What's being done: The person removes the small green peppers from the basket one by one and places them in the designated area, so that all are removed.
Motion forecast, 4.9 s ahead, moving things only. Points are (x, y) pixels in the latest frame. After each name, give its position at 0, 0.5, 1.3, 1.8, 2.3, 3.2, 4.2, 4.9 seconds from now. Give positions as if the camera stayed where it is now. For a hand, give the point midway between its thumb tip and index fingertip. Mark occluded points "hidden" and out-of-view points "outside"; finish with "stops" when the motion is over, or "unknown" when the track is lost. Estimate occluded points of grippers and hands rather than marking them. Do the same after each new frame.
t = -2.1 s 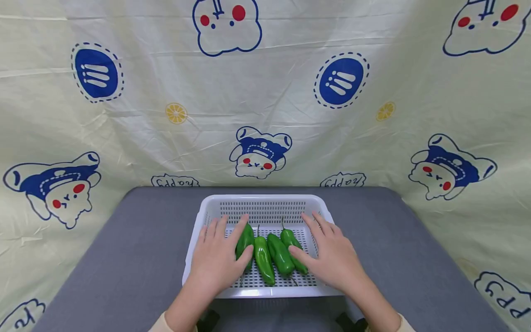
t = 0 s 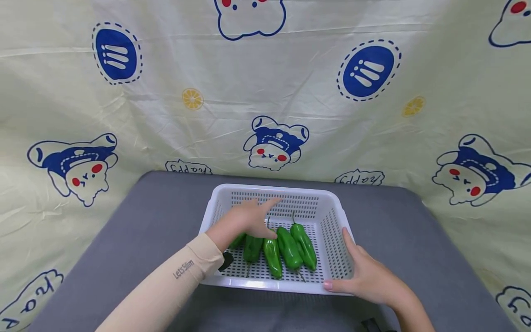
small green pepper: (253, 246) (253, 245) (253, 251) (255, 251) (253, 249) (257, 234) (210, 219) (156, 225)
left hand: (288, 215) (273, 232) (272, 248) (277, 250) (276, 240) (281, 230) (246, 210) (191, 211)

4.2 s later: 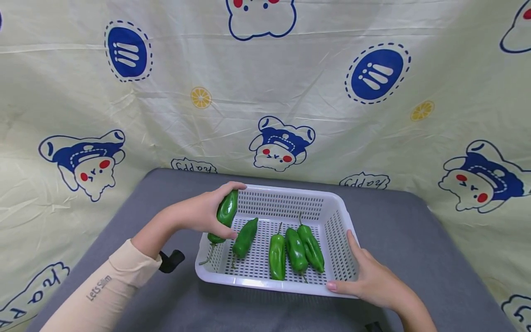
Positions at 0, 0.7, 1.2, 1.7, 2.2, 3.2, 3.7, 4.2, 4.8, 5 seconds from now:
small green pepper: (225, 215) (171, 220) (172, 238) (177, 250) (165, 249) stops
left hand: (253, 210) (198, 209) (199, 229) (200, 240) (200, 231) (293, 211) (304, 224) (303, 233) (306, 241) (301, 244)

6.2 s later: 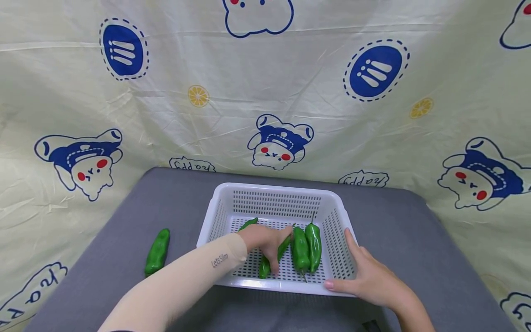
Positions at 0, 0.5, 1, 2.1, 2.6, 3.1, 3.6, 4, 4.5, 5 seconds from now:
slender light green pepper: (275, 255) (277, 238) (249, 223) (170, 252) (180, 264) (182, 264) (175, 260) stops
left hand: (295, 253) (296, 236) (272, 220) (195, 239) (205, 254) (208, 255) (230, 203) (293, 209) (294, 223) (298, 229)

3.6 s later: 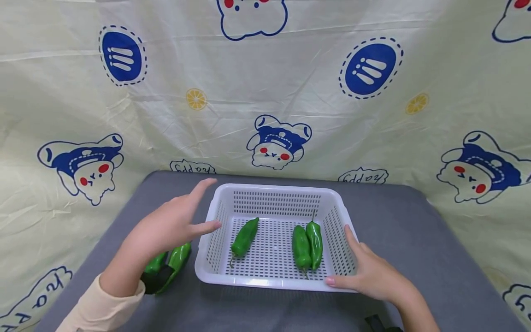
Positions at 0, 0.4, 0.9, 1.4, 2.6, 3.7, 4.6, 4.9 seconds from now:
small green pepper: (301, 248) (301, 248) (301, 248) (301, 248) (307, 248) (310, 247) (310, 237) (313, 238)
left hand: (230, 203) (292, 207) (294, 221) (299, 228) (323, 244) (325, 243) (326, 235) (329, 235)

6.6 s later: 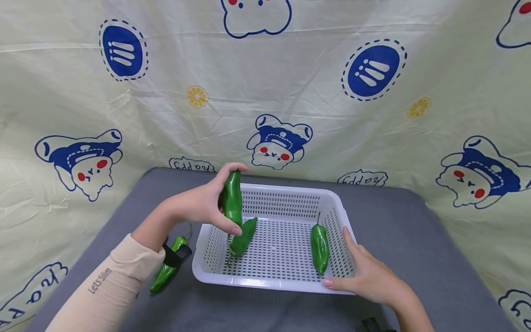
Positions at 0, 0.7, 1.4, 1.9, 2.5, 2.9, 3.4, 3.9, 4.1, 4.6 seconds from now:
small green pepper: (232, 200) (175, 219) (182, 252) (194, 259) (188, 276) stops
left hand: (253, 198) (198, 212) (207, 244) (215, 267) (205, 240) (234, 206) (256, 228) (255, 248) (257, 251) (264, 240)

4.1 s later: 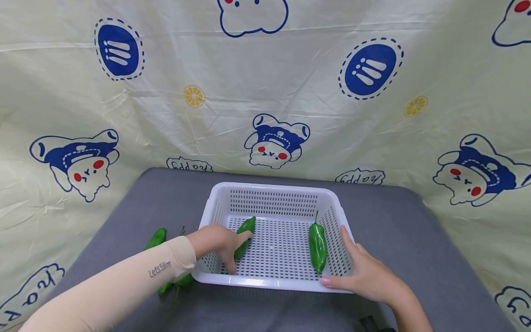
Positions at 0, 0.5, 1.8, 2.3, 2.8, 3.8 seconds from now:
small green pepper: (244, 237) (247, 238) (247, 241) (249, 240) (249, 229) (217, 213)
left hand: (255, 251) (262, 240) (266, 243) (269, 239) (270, 227) (238, 211)

